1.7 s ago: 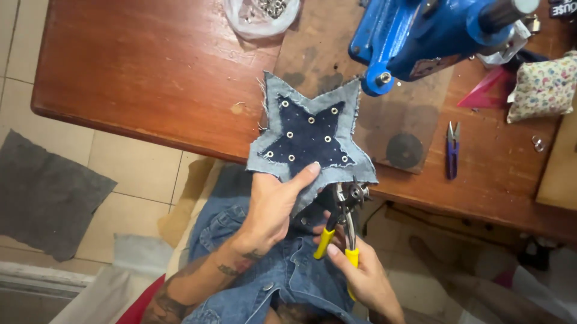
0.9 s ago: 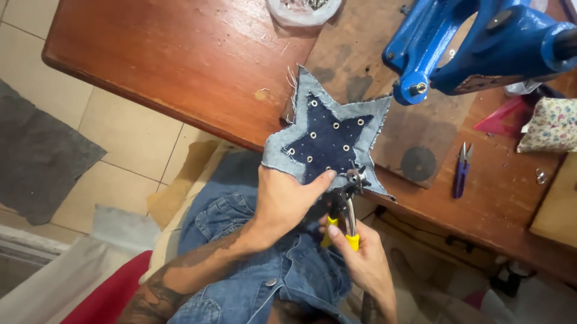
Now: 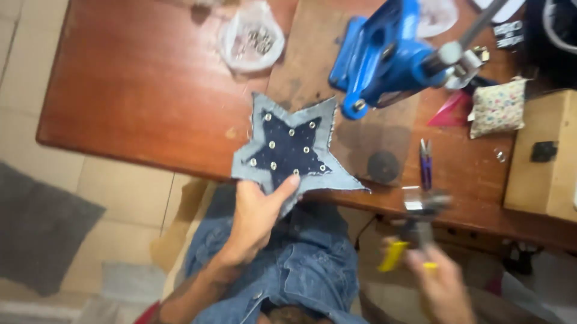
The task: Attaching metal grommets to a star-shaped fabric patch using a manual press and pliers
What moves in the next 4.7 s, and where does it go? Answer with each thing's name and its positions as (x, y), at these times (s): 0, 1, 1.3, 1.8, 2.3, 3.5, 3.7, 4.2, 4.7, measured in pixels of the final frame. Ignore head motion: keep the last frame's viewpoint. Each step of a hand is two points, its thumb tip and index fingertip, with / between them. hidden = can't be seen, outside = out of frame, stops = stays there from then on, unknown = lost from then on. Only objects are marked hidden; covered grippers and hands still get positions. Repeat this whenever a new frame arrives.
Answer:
star-shaped denim patch: (290, 151) (299, 156) (295, 147) (318, 218) (313, 190) (269, 231) (264, 241) (253, 229) (296, 240)
yellow-handled hole punch pliers: (417, 229) (472, 171) stops
left hand: (298, 178)/(290, 163) (244, 191)/(236, 172) (328, 199)/(326, 161) (311, 188)/(312, 184) (295, 186)/(300, 174) (263, 246)/(265, 240) (257, 257)/(257, 252) (246, 246)/(248, 242) (283, 257)/(290, 251)
right hand: (408, 256)/(397, 245) (435, 190)/(476, 173) (343, 188)/(351, 166) (354, 227)/(358, 158) (350, 188)/(367, 160) (273, 49)/(270, 50) (275, 38)/(279, 43) (268, 97)/(268, 94) (364, 106)/(374, 106)

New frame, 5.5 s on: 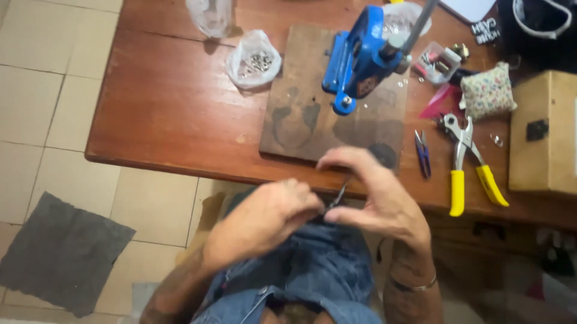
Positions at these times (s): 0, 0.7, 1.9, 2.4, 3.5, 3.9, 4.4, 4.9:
star-shaped denim patch: (332, 203) (326, 180) (307, 186) (305, 182) (310, 194) (311, 194) (303, 182) (301, 182)
purple thread snips: (423, 155) (423, 155) (428, 145) (373, 196) (355, 182) (360, 180) (336, 192) (333, 191)
left hand: (317, 215)/(321, 215) (321, 171)/(316, 155) (301, 186)/(296, 169) (304, 185)/(297, 172) (305, 195)/(296, 180) (305, 194)/(286, 185) (304, 186)/(280, 184) (304, 187)/(282, 183)
right hand: (327, 207)/(327, 166) (338, 157)/(334, 151) (434, 154)/(439, 148) (363, 203)/(371, 186) (333, 188)/(339, 194) (338, 184)/(344, 190) (326, 201)/(335, 179) (323, 200)/(330, 177)

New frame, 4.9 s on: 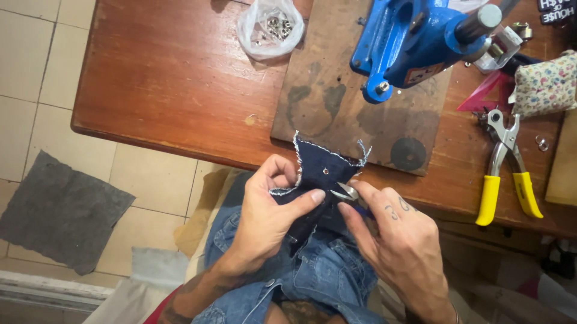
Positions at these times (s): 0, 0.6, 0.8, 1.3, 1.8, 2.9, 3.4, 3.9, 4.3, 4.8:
star-shaped denim patch: (318, 185) (320, 187) (320, 190) (310, 218) (317, 198) (324, 196) (320, 204) (319, 236) (329, 203) (328, 206)
purple thread snips: (354, 199) (353, 202) (354, 204) (354, 209) (354, 215) (364, 211) (356, 212) (353, 220) (362, 217) (358, 214)
left hand: (321, 192)/(295, 184) (322, 194)/(296, 186) (323, 196)/(296, 189) (319, 207)/(303, 193) (324, 209)/(298, 195) (328, 205)/(294, 197) (326, 210)/(293, 200) (332, 219)/(310, 201) (333, 212)/(296, 200) (331, 215)/(298, 202)
right hand: (342, 208)/(354, 182) (343, 211)/(354, 187) (341, 212)/(352, 189) (339, 217)/(343, 199) (342, 222)/(352, 199) (352, 220)/(367, 206) (345, 223)/(356, 208) (353, 224)/(346, 224) (349, 226)/(359, 209) (346, 225)/(357, 208)

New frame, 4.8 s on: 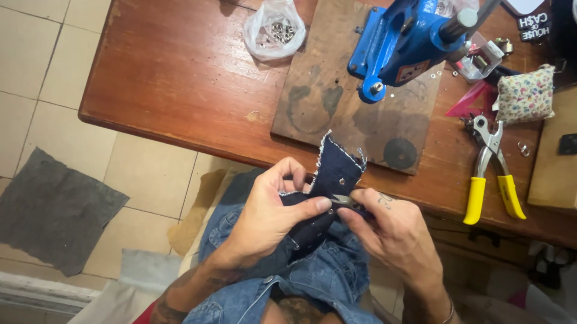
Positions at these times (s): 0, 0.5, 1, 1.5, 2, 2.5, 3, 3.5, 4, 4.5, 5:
star-shaped denim patch: (325, 194) (325, 203) (327, 190) (323, 205) (325, 190) (328, 190) (324, 205) (329, 189) (321, 206) (329, 190) (327, 197)
purple thread snips: (353, 205) (360, 202) (362, 202) (363, 204) (365, 203) (365, 203) (365, 197) (365, 204) (359, 204) (362, 204) (380, 192)
right hand: (342, 215)/(352, 199) (347, 202)/(346, 202) (351, 212)/(362, 195) (350, 212)/(359, 196) (352, 213)/(363, 195) (352, 213)/(366, 193) (351, 204)/(353, 196) (352, 211)/(366, 196) (345, 206)/(352, 195) (349, 214)/(359, 198) (365, 198)/(373, 188)

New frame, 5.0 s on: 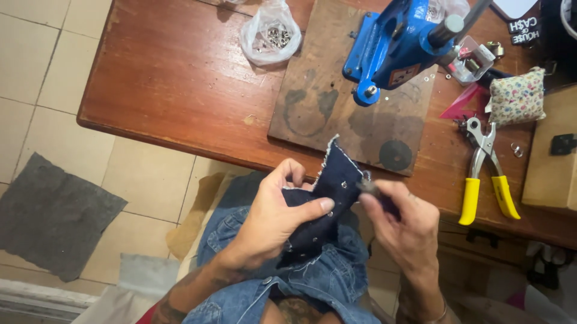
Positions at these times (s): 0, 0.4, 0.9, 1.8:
star-shaped denim patch: (326, 200) (330, 195) (329, 195) (339, 151)
purple thread snips: (379, 195) (366, 206) (363, 208) (466, 122)
left hand: (332, 203)/(298, 187) (332, 198)/(297, 186) (332, 200)/(298, 187) (348, 159)/(329, 140)
right hand: (364, 201)/(372, 192) (353, 212)/(363, 202) (352, 215)/(362, 202) (387, 150)/(396, 105)

